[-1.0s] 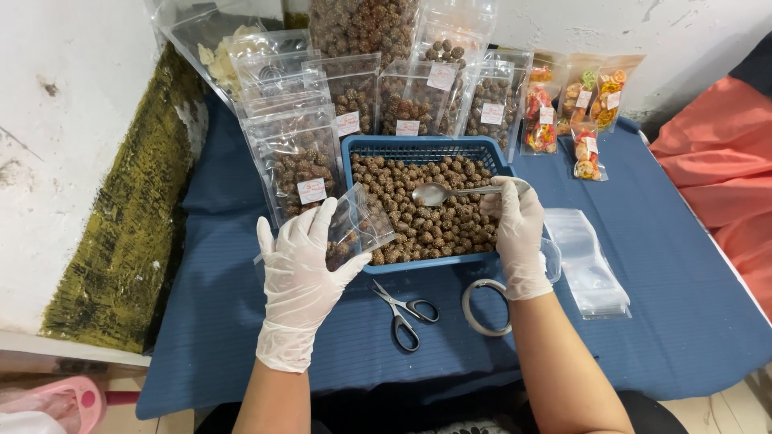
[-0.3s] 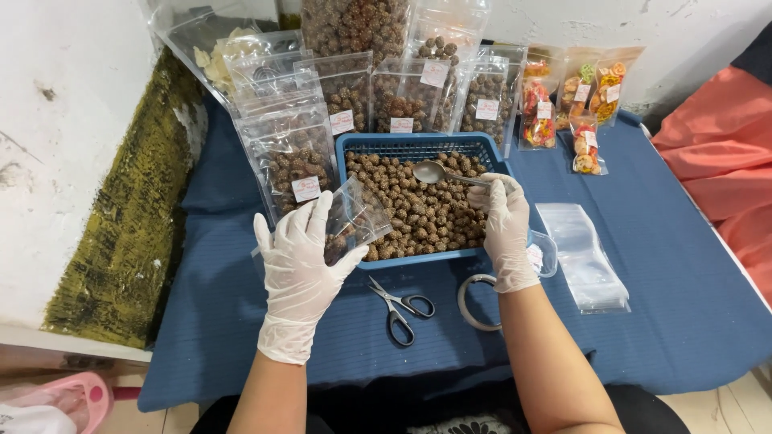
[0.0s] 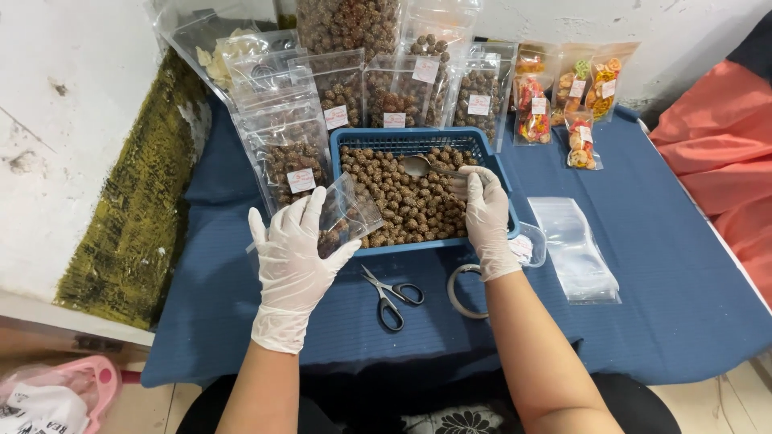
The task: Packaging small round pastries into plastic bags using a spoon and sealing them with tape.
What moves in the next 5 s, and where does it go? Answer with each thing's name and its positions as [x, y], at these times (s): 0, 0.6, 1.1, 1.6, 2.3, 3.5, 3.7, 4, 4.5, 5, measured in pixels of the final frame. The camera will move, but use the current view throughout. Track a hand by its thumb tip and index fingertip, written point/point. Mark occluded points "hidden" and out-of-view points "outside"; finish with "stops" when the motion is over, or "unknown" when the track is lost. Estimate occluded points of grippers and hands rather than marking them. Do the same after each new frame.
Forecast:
metal spoon: [434, 170] [438, 182] [440, 178] [427, 174] [477, 183] [442, 198] [457, 184] [480, 177] [462, 177] [452, 177]
small clear zip bag, partly filled with pastries: [339, 219] [350, 236] [341, 223] [347, 210] stops
small round brown pastry: hidden hidden [406, 178] [389, 174] hidden hidden hidden hidden hidden hidden
left hand: [358, 245]/[321, 185] [367, 262]/[332, 201] [361, 244]/[326, 187] [369, 229]/[332, 173] [367, 233]/[329, 178] stops
right hand: [475, 173]/[465, 170] [480, 174]/[471, 173] [490, 170]/[479, 171] [503, 154]/[481, 159] [524, 202]/[511, 191] [454, 235]/[446, 228] [480, 219]/[468, 209] [513, 193]/[502, 185] [503, 181]/[490, 177] [499, 180]/[490, 177]

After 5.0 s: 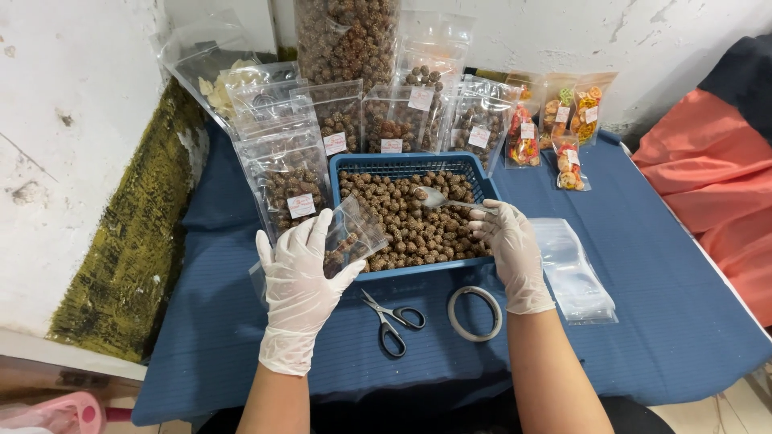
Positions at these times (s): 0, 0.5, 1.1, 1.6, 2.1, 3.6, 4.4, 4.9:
metal spoon: [449, 203] [413, 211] [468, 210] [456, 216] [448, 221] [445, 211] [430, 219] [413, 215]
small round brown pastry: [420, 194] [373, 207] hidden hidden hidden hidden hidden hidden
small round brown pastry: hidden hidden hidden hidden hidden hidden [396, 218] [375, 219]
right hand: [495, 206]/[486, 203] [482, 207]/[460, 205] [509, 222]/[493, 213] [505, 223]/[486, 219] [494, 223]/[482, 220] [500, 220]/[479, 211] [488, 205]/[466, 207] [486, 198]/[458, 203]

